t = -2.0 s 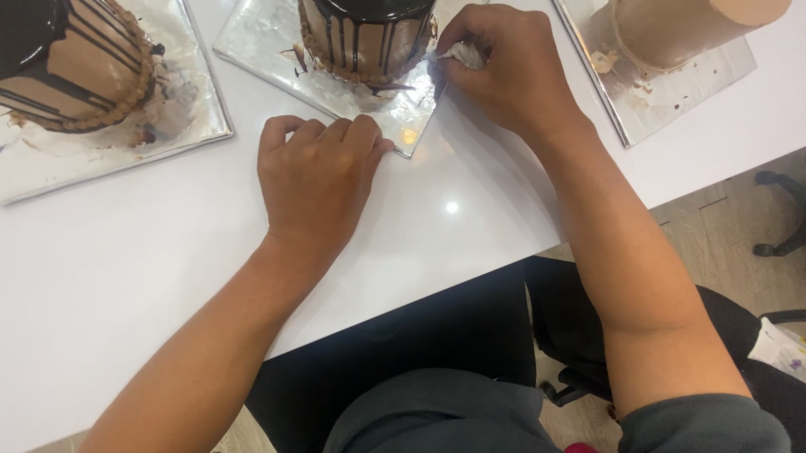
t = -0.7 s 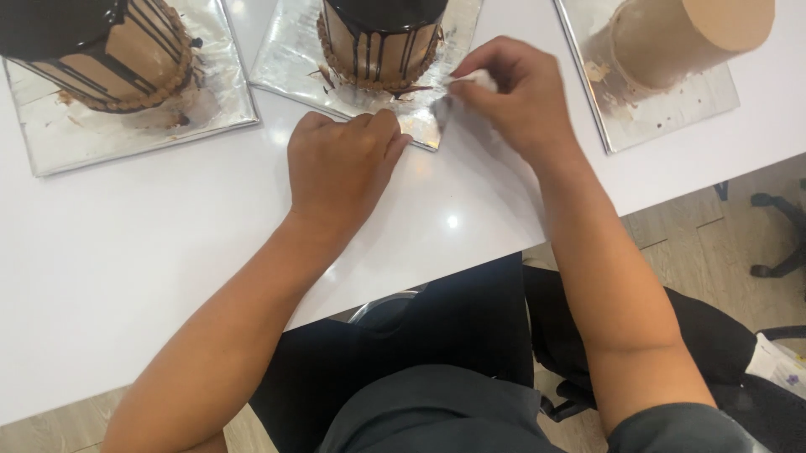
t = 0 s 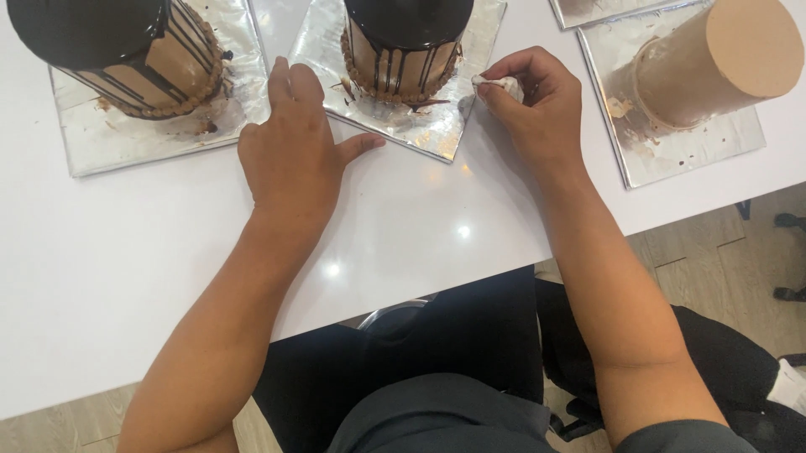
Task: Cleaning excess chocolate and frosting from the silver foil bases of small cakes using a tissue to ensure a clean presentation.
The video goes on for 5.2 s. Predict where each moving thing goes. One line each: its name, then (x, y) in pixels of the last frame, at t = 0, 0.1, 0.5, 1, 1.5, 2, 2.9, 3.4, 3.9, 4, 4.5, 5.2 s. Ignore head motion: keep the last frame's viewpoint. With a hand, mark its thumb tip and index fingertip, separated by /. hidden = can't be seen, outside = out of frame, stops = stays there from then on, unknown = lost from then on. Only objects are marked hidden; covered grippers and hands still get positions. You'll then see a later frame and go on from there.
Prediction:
small chocolate drip cake on foil board: (401, 53) (401, 53) (402, 51) (403, 60) (404, 50) (402, 63) (404, 51) (400, 49) (396, 34) (396, 13) (379, 16) (379, 16)
plain tan frosted cake on foil board: (690, 82) (690, 82) (690, 82) (690, 82) (690, 82) (690, 82) (690, 82) (690, 82) (690, 82) (690, 82) (690, 82) (626, 127)
crumpled chocolate-stained tissue: (500, 87) (498, 87) (493, 86) (487, 91) (478, 100) (473, 110) (506, 98) (513, 104) (590, 204) (650, 216) (789, 177) (723, 245)
left hand: (381, 137)/(299, 95) (379, 135)/(300, 95) (381, 134)/(306, 90) (379, 136)/(300, 89) (383, 140)/(306, 112) (394, 154)/(318, 127) (395, 155)/(322, 126) (393, 155)/(318, 127) (389, 136)/(319, 108) (388, 126)/(323, 101) (615, 184)/(586, 149) (562, 230)/(552, 191)
right hand: (484, 87)/(489, 80) (483, 88)/(488, 80) (480, 87)/(481, 83) (481, 95)/(473, 90) (472, 107)/(463, 98) (468, 115)/(458, 104) (482, 99)/(489, 95) (496, 90)/(507, 80) (576, 187)/(584, 170) (646, 204)/(655, 186) (801, 164)/(783, 124) (719, 231)/(704, 168)

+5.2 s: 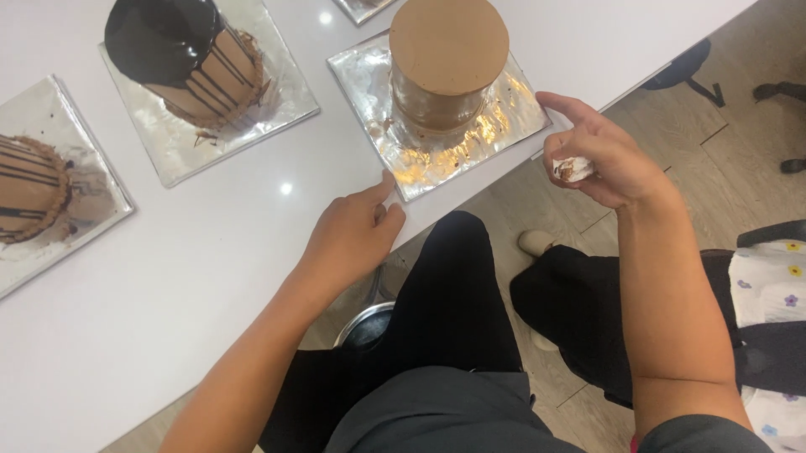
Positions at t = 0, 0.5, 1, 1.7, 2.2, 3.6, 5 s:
small chocolate drip cake on foil board: (201, 76) (201, 76) (194, 88) (213, 107) hidden hidden hidden
plain tan frosted cake on foil board: (441, 91) (379, 131) (376, 134) (333, 171) (269, 213) (287, 206) (300, 212)
crumpled chocolate-stained tissue: (572, 166) (524, 245) (505, 222) (468, 201) (407, 188) (377, 224) (348, 268)
left hand: (390, 211)/(392, 174) (307, 253)/(294, 218) (215, 167)/(206, 128) (242, 264)/(264, 235) (190, 322)/(206, 292) (257, 291)/(171, 222) (284, 297)/(201, 262)
right hand: (554, 155)/(535, 99) (503, 233)/(474, 172) (484, 206)/(473, 148) (442, 194)/(407, 145) (390, 169)/(383, 147) (367, 232)/(366, 211) (346, 270)/(341, 264)

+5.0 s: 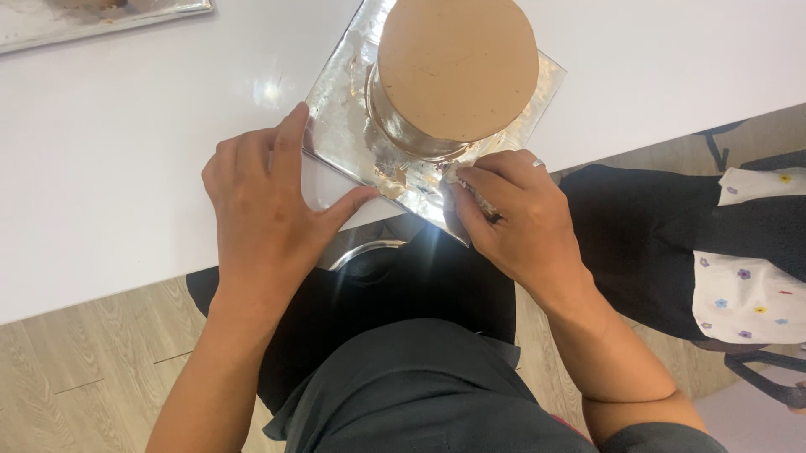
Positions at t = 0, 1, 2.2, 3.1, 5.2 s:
plain tan frosted cake on foil board: (438, 98) (457, 92) (451, 91) stops
crumpled chocolate-stained tissue: (466, 184) (435, 188) (604, 164) (544, 163) outside
left hand: (375, 191)/(300, 112) (388, 191)/(329, 134) (406, 220)/(380, 179) (405, 219)/(386, 183) unknown
right hand: (461, 185)/(460, 177) (433, 192)/(433, 187) (626, 159)/(623, 150) (511, 163)/(544, 135) outside

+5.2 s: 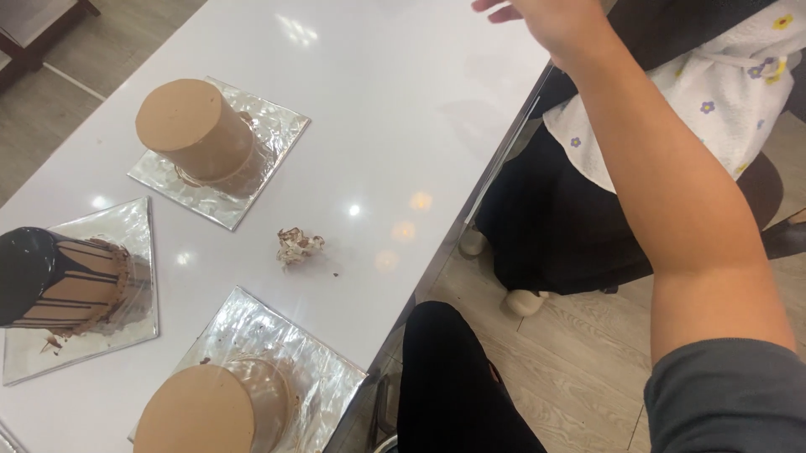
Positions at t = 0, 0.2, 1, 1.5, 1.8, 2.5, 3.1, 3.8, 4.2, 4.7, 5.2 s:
clean white folded tissue: hidden hidden hidden outside outside outside outside outside outside outside (340, 407)

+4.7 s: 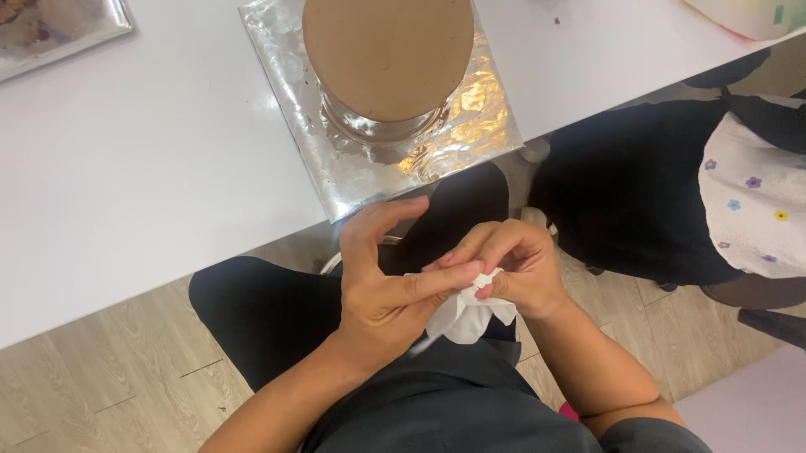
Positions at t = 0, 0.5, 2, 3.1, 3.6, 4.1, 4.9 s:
plain tan frosted cake on foil board: (384, 82) (384, 82) (387, 80) (395, 77) (379, 84) (400, 74) (396, 82)
clean white folded tissue: (469, 310) (503, 151) (464, 173) (501, 157) (525, 189) (506, 193) (492, 134)
left hand: (458, 271)/(471, 270) (325, 197)/(326, 189) (340, 206)/(338, 200) (390, 201)/(384, 209) (408, 224)/(401, 226) (342, 188)/(292, 158) (340, 194)/(330, 199)
right hand: (473, 288)/(481, 272) (492, 115)/(487, 104) (451, 138)/(440, 129) (499, 117)/(485, 111) (508, 133)/(503, 125) (496, 141)/(485, 139) (474, 115)/(509, 57)

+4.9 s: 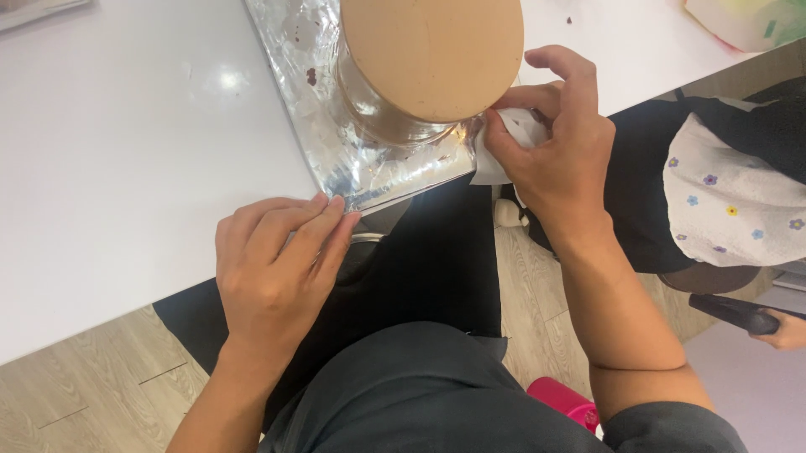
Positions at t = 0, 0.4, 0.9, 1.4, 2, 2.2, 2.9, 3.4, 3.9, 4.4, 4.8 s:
plain tan frosted cake on foil board: (409, 82) (409, 81) (406, 84) (405, 84) (397, 85) (381, 92) (383, 96) (390, 95) (390, 92) (390, 97) (399, 92)
clean white folded tissue: (509, 141) (505, 146) (492, 162) (486, 166) (481, 171) (477, 172) (474, 173) (474, 172) (469, 167) (459, 182) (499, 196)
left hand: (348, 203)/(340, 210) (353, 205)/(343, 212) (364, 212)/(355, 221) (385, 225)/(377, 231) (414, 232)/(416, 241) (437, 234)/(444, 241) (342, 203)/(217, 134) (361, 200)/(263, 180) (364, 203)/(285, 211) (364, 211)/(278, 209) (344, 231)/(274, 211)
right hand: (488, 120)/(535, 62) (479, 128)/(525, 70) (468, 147)/(510, 84) (460, 154)/(501, 92) (458, 157)/(495, 106) (455, 160)/(492, 111) (448, 163)/(488, 113) (442, 168)/(484, 111) (435, 164)/(476, 106) (431, 180)/(479, 143) (484, 178)/(541, 167)

